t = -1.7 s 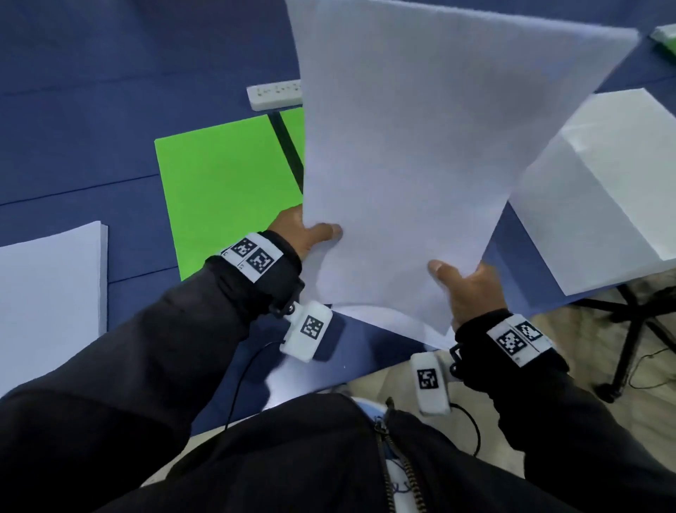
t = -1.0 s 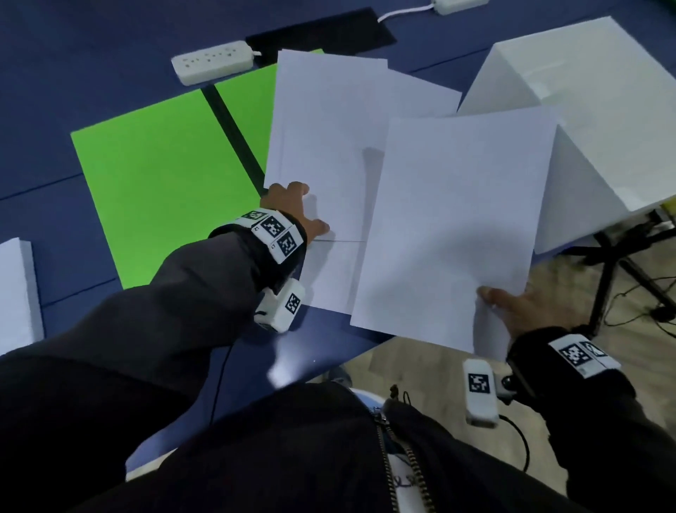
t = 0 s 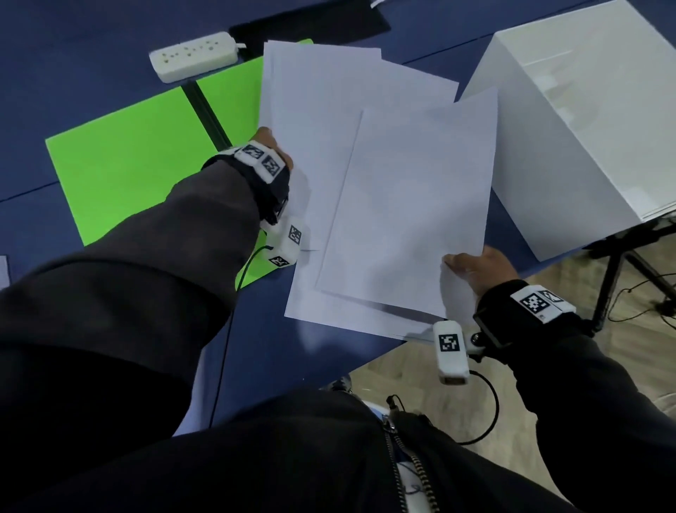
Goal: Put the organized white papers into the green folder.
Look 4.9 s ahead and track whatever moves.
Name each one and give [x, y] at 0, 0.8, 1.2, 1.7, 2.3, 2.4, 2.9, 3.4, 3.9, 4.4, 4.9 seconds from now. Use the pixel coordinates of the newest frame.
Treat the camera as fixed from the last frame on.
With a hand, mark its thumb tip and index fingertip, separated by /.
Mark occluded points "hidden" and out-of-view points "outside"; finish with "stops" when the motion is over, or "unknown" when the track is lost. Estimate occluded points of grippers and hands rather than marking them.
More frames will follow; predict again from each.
bunch of white papers: [412, 206] [394, 221] [376, 237] [302, 240] [295, 262] [303, 261] [326, 227] [414, 244] [410, 259] [402, 271] [416, 278]
loose white paper sheets: hidden hidden hidden hidden [107, 261] [107, 261] [107, 261] [236, 238] [238, 231] [231, 221] [261, 172]
left hand: [280, 159]/[268, 144] [135, 251]/[130, 228] [186, 252]/[185, 228] [202, 260]/[193, 238] [221, 274]/[216, 251] [232, 276]/[223, 250] [248, 261]/[243, 233] [212, 252]/[141, 202] [208, 252]/[148, 205] [197, 240]/[179, 207] [228, 221]/[231, 183]
right hand: [445, 258]/[446, 252] [427, 270]/[429, 265] [408, 284]/[409, 276] [356, 301]/[354, 277] [351, 268]/[348, 270] [356, 297]/[349, 285] [363, 283]/[362, 274] [440, 291]/[439, 278] [437, 304]/[435, 293] [431, 300]/[431, 302] [432, 298]/[443, 301]

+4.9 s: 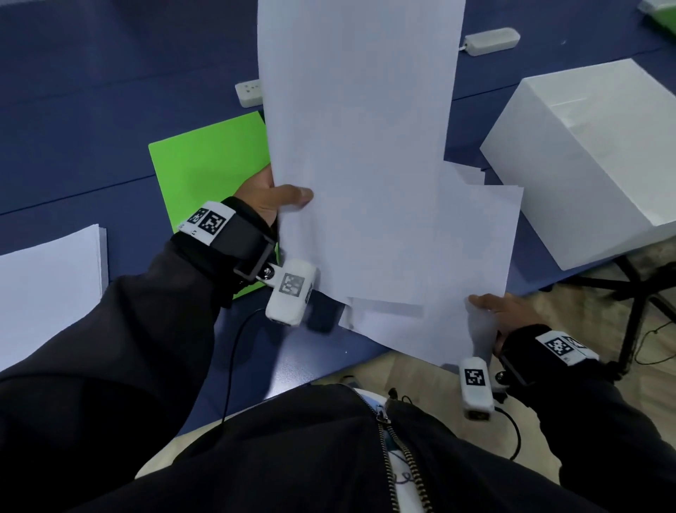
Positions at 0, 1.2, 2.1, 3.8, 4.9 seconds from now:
bunch of white papers: [449, 275] [398, 245] [437, 259] [435, 257] [407, 245]
loose white paper sheets: [359, 148] [367, 211] hidden hidden hidden
left hand: [310, 197]/[315, 170] [345, 231]/[331, 217] [368, 256]/[345, 255] [297, 172]/[295, 170] [311, 262]/[323, 246]
right hand: [464, 294]/[474, 296] [454, 292]/[457, 295] [468, 298]/[466, 292] [471, 293]/[471, 286] [452, 256]/[443, 267]

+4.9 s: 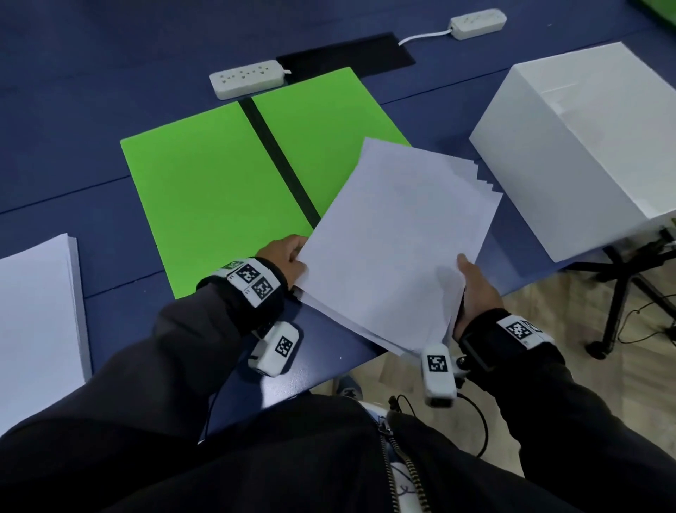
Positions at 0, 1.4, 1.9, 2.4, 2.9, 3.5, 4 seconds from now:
bunch of white papers: [399, 243] [487, 295] [457, 278] [413, 258] [363, 240] [246, 242] [192, 202]
loose white paper sheets: hidden [396, 198] [346, 214] [292, 205] [157, 185] [232, 228] hidden
left hand: [300, 265]/[312, 247] [371, 229]/[347, 200] [318, 231]/[296, 220] [233, 247]/[240, 241] [123, 269]/[129, 258] [185, 311]/[188, 289] [160, 297]/[138, 264]
right hand: [446, 254]/[436, 265] [519, 340]/[515, 327] [492, 315]/[491, 305] [453, 291]/[452, 288] [402, 270]/[398, 261] [305, 267]/[301, 258] [278, 239]/[270, 214]

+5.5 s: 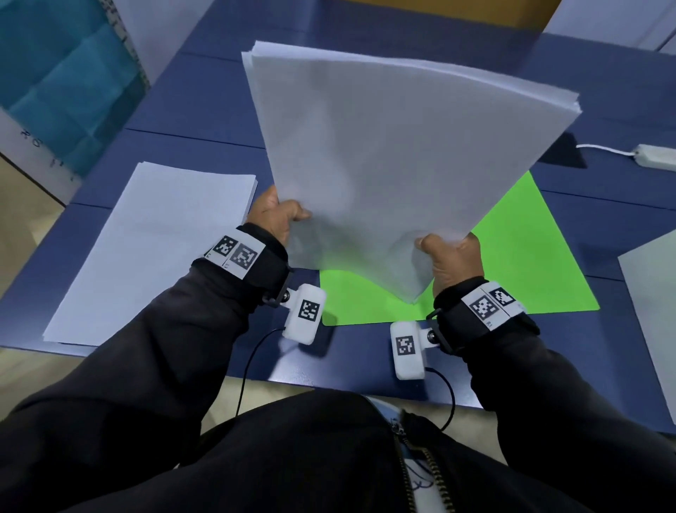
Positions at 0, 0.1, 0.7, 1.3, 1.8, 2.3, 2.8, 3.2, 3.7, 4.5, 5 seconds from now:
bunch of white papers: [386, 169] [387, 170] [375, 165] [366, 154] [311, 159] [192, 227] [173, 251] [176, 251] [179, 253] [234, 173] [422, 149]
left hand: [308, 217]/[308, 190] [307, 215]/[308, 197] [304, 235]/[314, 223] [308, 233]/[302, 218] [239, 220]/[241, 203] [114, 263]/[100, 248] [93, 282]/[95, 268] [113, 269]/[89, 269] [117, 258]/[92, 254] [158, 235]/[139, 190] [312, 212]/[318, 178]
right hand: [417, 237]/[424, 222] [416, 234]/[423, 219] [396, 249]/[409, 238] [384, 251]/[389, 242] [345, 235]/[344, 216] [221, 273]/[212, 261] [205, 291]/[218, 290] [223, 276]/[220, 273] [225, 273]/[232, 270] [277, 226]/[283, 203] [448, 220]/[461, 209]

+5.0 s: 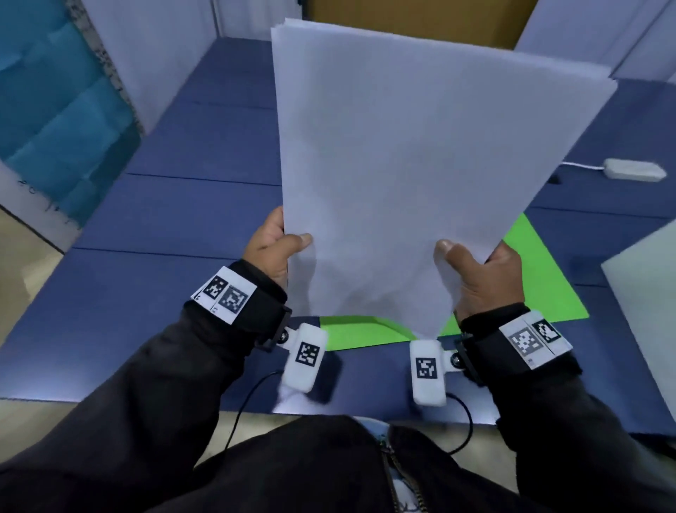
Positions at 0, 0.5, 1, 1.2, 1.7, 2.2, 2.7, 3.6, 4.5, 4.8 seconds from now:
bunch of white papers: [407, 180] [432, 198] [431, 228] [431, 224] [435, 229] [430, 236] [412, 230] [430, 219] [432, 215] [437, 219]
left hand: [309, 243]/[312, 211] [338, 223]/[357, 190] [329, 194]/[337, 140] [338, 195]/[358, 144] [339, 180]/[360, 92] [348, 178]/[384, 117] [355, 185]/[324, 87] [340, 215]/[354, 167] [362, 164]/[316, 49] [367, 166]/[394, 97]
right hand: [436, 242]/[447, 232] [476, 229]/[510, 214] [507, 206]/[520, 190] [485, 203]/[517, 183] [531, 185]/[579, 105] [508, 201]/[531, 115] [472, 217]/[523, 93] [493, 243]/[487, 226] [472, 247]/[466, 234] [472, 246]/[467, 223]

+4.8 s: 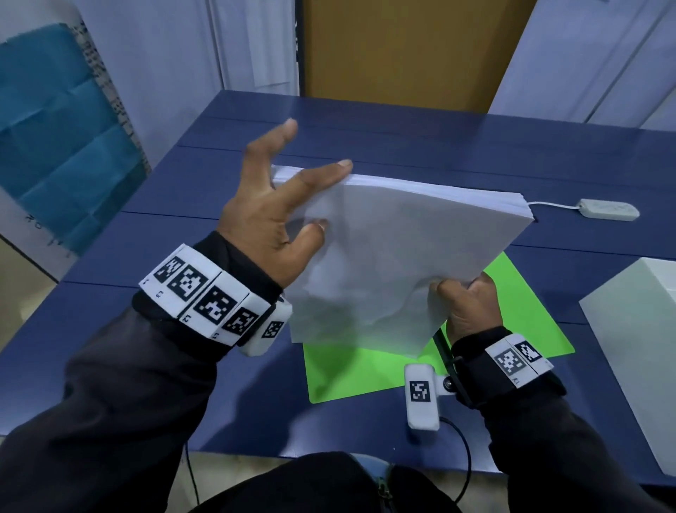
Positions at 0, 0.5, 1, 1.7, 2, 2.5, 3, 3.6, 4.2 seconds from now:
bunch of white papers: [389, 259] [378, 255] [376, 252] [378, 245] [380, 244] [383, 233] [386, 236] [384, 240] [387, 246]
left hand: [316, 213]/[336, 155] [306, 208]/[277, 109] [309, 271]/[308, 256] [310, 291]/[312, 279] [310, 267]/[312, 242] [307, 256]/[309, 233] [313, 275]/[310, 260] [315, 262]/[315, 241] [315, 266]/[313, 236]
right hand: [432, 285]/[424, 263] [417, 282]/[424, 266] [401, 289]/[418, 274] [394, 303]/[408, 289] [402, 284]/[416, 266] [416, 269]/[431, 251] [397, 282]/[422, 275] [413, 273]/[425, 255] [419, 279]/[427, 261]

